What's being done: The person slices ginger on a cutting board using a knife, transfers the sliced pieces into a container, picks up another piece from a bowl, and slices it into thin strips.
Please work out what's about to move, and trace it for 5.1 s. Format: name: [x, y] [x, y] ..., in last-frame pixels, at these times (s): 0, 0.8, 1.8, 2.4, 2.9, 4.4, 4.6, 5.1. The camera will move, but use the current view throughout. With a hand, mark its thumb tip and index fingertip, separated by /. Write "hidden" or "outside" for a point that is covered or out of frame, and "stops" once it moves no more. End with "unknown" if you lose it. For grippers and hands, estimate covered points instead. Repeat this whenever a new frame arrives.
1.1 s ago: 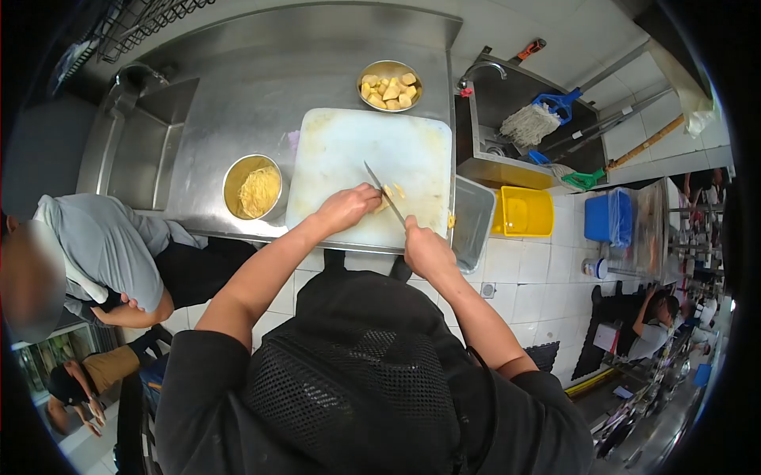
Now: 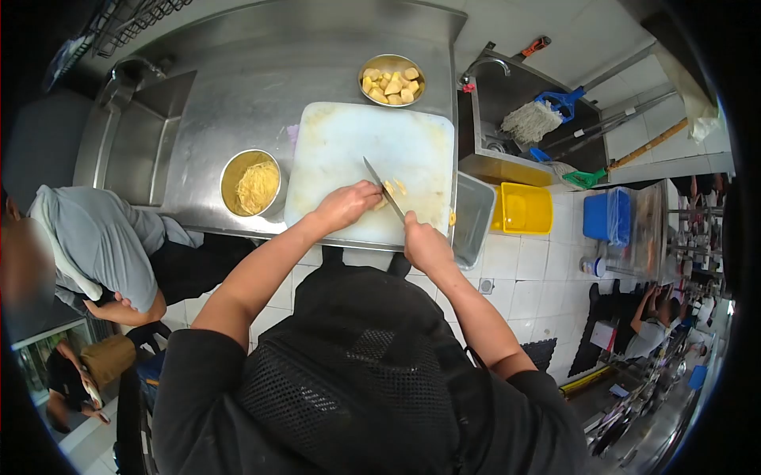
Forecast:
right hand: [414, 239]/[413, 223] [409, 238]/[408, 224] [407, 235]/[406, 222] [403, 230]/[404, 220] [409, 247]/[409, 237] [410, 230]/[415, 226] [403, 229]/[404, 221] [396, 236]/[398, 222]

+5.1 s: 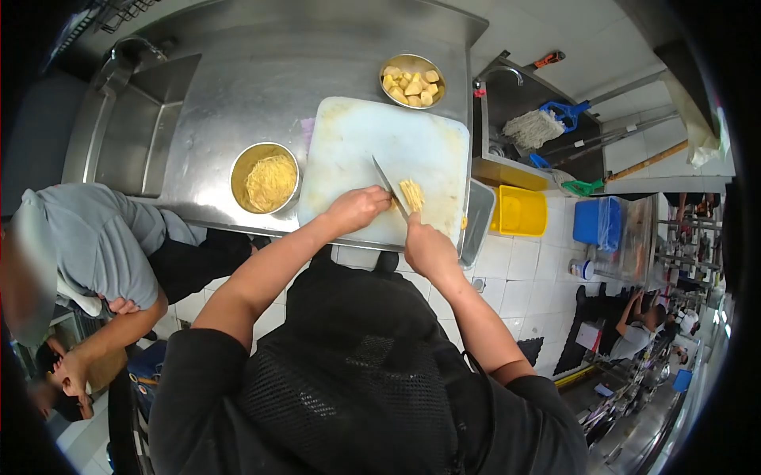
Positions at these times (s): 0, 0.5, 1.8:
kitchen knife: [392, 191] [385, 175] [387, 180]
right hand: [415, 239]/[416, 225] [406, 215]/[405, 206] [408, 219]/[408, 211]

